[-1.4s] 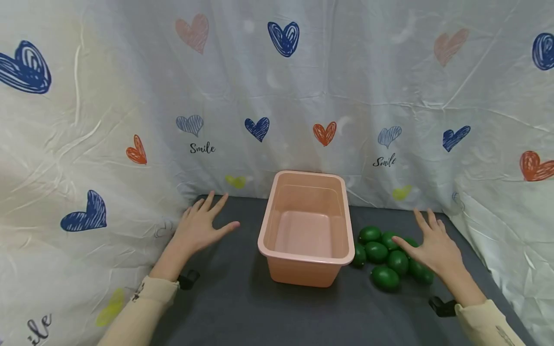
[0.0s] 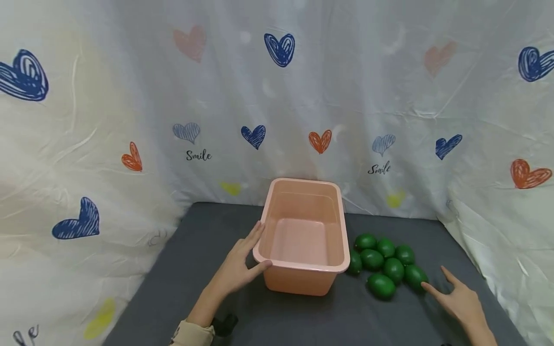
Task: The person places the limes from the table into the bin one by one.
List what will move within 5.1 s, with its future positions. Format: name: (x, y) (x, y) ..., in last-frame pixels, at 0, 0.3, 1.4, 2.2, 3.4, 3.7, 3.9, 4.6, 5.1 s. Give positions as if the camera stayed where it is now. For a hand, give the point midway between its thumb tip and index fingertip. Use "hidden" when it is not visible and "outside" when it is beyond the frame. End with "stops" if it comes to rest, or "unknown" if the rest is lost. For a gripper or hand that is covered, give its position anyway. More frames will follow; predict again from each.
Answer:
green lime: (416, 278) (416, 278) (418, 277) (421, 266) (374, 227) (365, 220) (361, 217) (330, 209) (309, 224)
right hand: (411, 269) (406, 273) (397, 271) (403, 262) (361, 228) (353, 222) (349, 220) (319, 217) (317, 216)

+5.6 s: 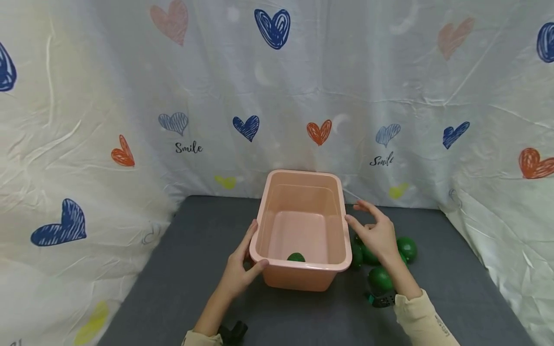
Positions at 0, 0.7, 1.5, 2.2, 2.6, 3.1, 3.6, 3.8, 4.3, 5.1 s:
green lime: (395, 265) (395, 265) (395, 265) (394, 261) (395, 261) (399, 254) (401, 240) (399, 234) (380, 224) (345, 217)
right hand: (333, 206) (393, 211) (385, 254) (377, 256) (378, 256) (381, 248) (383, 235) (381, 229) (362, 220) (328, 214)

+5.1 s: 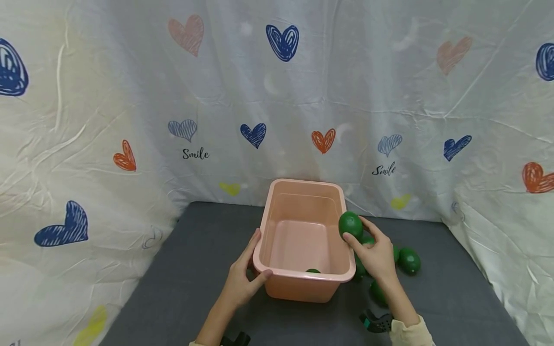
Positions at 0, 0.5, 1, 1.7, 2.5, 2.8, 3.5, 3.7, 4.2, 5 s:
green lime: (351, 226) (342, 228) (290, 232) stops
green lime: (378, 293) (378, 293) (378, 293) (378, 293) (378, 293) (385, 291) (384, 291) (384, 285) (380, 268) (373, 243)
right hand: (332, 223) (323, 224) (326, 226) (357, 236) (362, 269) (359, 278) (362, 284) (363, 279) (361, 262) (355, 239)

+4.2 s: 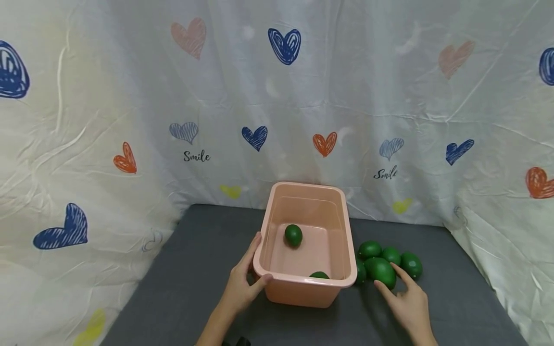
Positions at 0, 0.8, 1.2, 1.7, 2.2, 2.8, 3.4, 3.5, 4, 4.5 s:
green lime: (383, 274) (375, 249) (369, 241) (352, 237) (341, 238) (306, 226) stops
right hand: (363, 266) (356, 243) (349, 237) (334, 233) (323, 235) (325, 236) (344, 238) (349, 239) (372, 246) (393, 256)

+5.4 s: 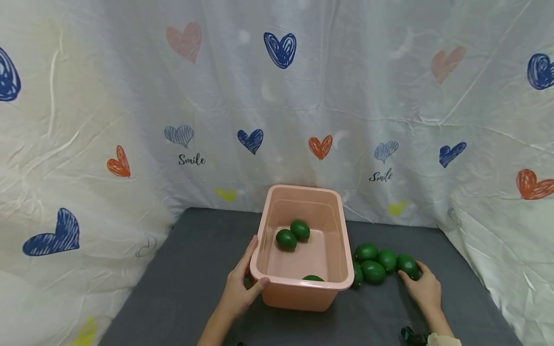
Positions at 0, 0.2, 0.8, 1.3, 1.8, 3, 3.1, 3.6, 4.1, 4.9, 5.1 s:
green lime: (409, 266) (408, 267) (411, 258) (413, 245) (403, 236) (357, 233) (353, 232) (334, 236) (336, 239) (305, 253) (305, 253)
right hand: (389, 263) (389, 262) (391, 256) (394, 245) (385, 236) (339, 233) (335, 233) (319, 235) (320, 237) (331, 237) (337, 237)

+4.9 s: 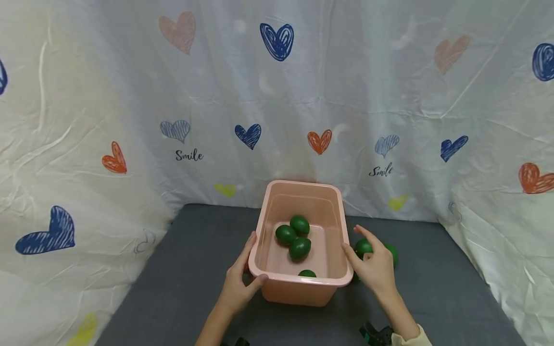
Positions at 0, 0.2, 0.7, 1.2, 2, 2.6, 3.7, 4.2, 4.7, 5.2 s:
green lime: (391, 255) (391, 255) (391, 255) (391, 255) (388, 253) (385, 252) (391, 241) (388, 232) (381, 228) (364, 226)
right hand: (331, 233) (337, 233) (354, 237) (368, 244) (371, 250) (368, 248) (374, 238) (371, 230) (364, 226) (346, 225)

